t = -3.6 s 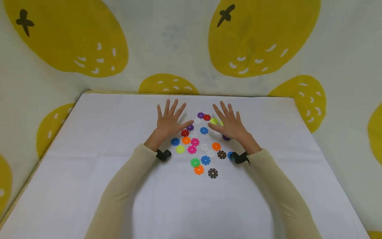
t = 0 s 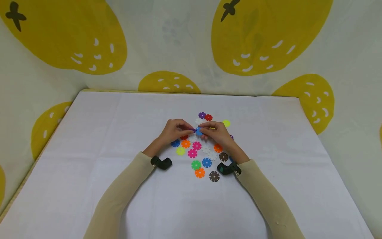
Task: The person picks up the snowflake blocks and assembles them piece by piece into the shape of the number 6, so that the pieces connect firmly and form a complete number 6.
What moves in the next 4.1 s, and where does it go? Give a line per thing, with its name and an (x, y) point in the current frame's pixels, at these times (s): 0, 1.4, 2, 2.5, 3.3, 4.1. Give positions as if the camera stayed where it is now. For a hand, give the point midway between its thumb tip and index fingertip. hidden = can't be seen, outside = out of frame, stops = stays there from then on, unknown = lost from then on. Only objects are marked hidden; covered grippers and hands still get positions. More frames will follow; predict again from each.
blue snowflake block: (199, 131) (199, 132) (197, 130) (192, 126) stops
white snowflake block: hidden hidden hidden hidden (196, 133) (199, 126)
left hand: (196, 130) (198, 132) (198, 128) (195, 122) stops
right hand: (204, 128) (203, 127) (201, 130) (197, 136) (200, 132) (203, 127)

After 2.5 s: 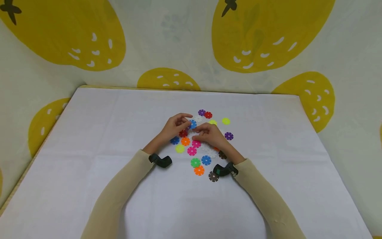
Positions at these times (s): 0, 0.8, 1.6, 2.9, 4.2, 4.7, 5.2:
white snowflake block: hidden (196, 131) (199, 123) stops
pink snowflake block: (196, 144) (196, 144) (196, 144) (196, 144) (198, 143) (201, 131) (205, 123)
right hand: (196, 134) (200, 129) (203, 125) (202, 126) (201, 142) (205, 128) (211, 119)

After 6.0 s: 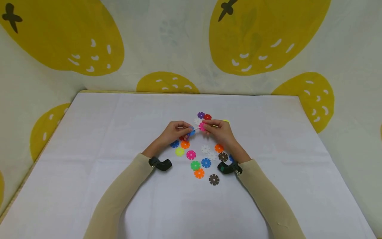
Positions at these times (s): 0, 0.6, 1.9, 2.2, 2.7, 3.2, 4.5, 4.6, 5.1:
purple snowflake block: (189, 138) (188, 141) (186, 145) (186, 147) (186, 147) (186, 147) (184, 150) (184, 150) (186, 155)
blue snowflake block: (192, 131) (191, 134) (184, 138) (184, 139) (185, 139) (184, 138) (184, 141) (183, 141) (184, 147)
white snowflake block: (196, 129) (196, 130) (188, 132) (189, 132) (189, 132) (189, 132) (189, 135) (188, 135) (187, 140)
pink snowflake block: (202, 127) (201, 127) (191, 126) (192, 127) (193, 128) (192, 127) (193, 131) (192, 131) (192, 135)
pink snowflake block: (191, 155) (191, 155) (191, 155) (191, 155) (194, 154) (196, 136) (199, 130) (198, 131) (196, 133)
right hand: (208, 124) (206, 123) (197, 150) (195, 155) (198, 152) (201, 135) stops

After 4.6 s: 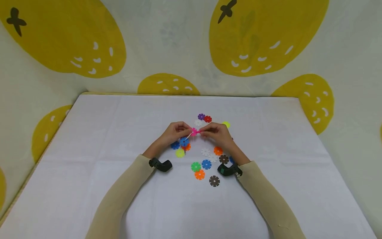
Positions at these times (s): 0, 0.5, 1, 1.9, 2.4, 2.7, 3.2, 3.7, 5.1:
purple snowflake block: (184, 151) (186, 155) (188, 152) (193, 150) (193, 150) (193, 150) (192, 151) (192, 152) (196, 158)
blue snowflake block: (184, 142) (184, 147) (186, 145) (189, 143) (189, 143) (189, 143) (189, 143) (189, 145) (190, 153)
white snowflake block: (189, 136) (188, 141) (187, 137) (190, 136) (190, 136) (190, 136) (190, 137) (190, 137) (189, 146)
pink snowflake block: (193, 132) (192, 136) (191, 133) (192, 131) (192, 130) (192, 131) (193, 132) (193, 133) (189, 141)
pink snowflake block: (199, 131) (197, 133) (196, 129) (196, 127) (196, 127) (197, 127) (198, 128) (198, 130) (192, 135)
white snowflake block: (205, 152) (205, 152) (205, 152) (205, 152) (206, 147) (205, 141) (208, 129) (205, 128) (199, 131)
right hand: (204, 132) (203, 134) (206, 137) (207, 149) (208, 147) (208, 138) (211, 126) (210, 125) (206, 129)

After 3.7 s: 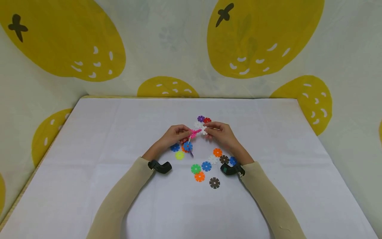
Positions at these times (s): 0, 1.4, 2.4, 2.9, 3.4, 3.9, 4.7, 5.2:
purple snowflake block: (191, 154) (195, 160) (195, 162) stops
blue snowflake block: (188, 147) (189, 155) (189, 158) stops
white snowflake block: (189, 139) (189, 148) stops
pink snowflake block: (192, 135) (189, 143) stops
pink snowflake block: (198, 131) (191, 137) stops
white snowflake block: (204, 130) (198, 133) (196, 135) stops
white snowflake block: hidden hidden hidden (220, 138) (220, 138) (214, 137) (203, 134) (202, 135)
right hand: (209, 127) (205, 130) (214, 127) (223, 137) (224, 138) (219, 136) (209, 135) (208, 135)

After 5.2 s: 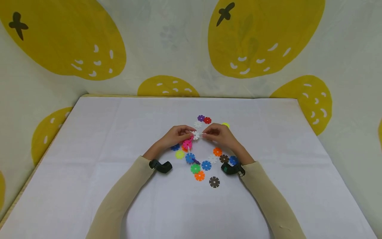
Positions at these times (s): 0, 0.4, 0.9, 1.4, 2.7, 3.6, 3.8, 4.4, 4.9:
orange snowflake block: (217, 152) (217, 152) (217, 152) (217, 152) (216, 146) (209, 131) (207, 131) (206, 133) (204, 132)
right hand: (208, 135) (207, 135) (204, 137) (210, 139) (219, 146) (213, 128) (212, 128) (209, 130) (209, 127)

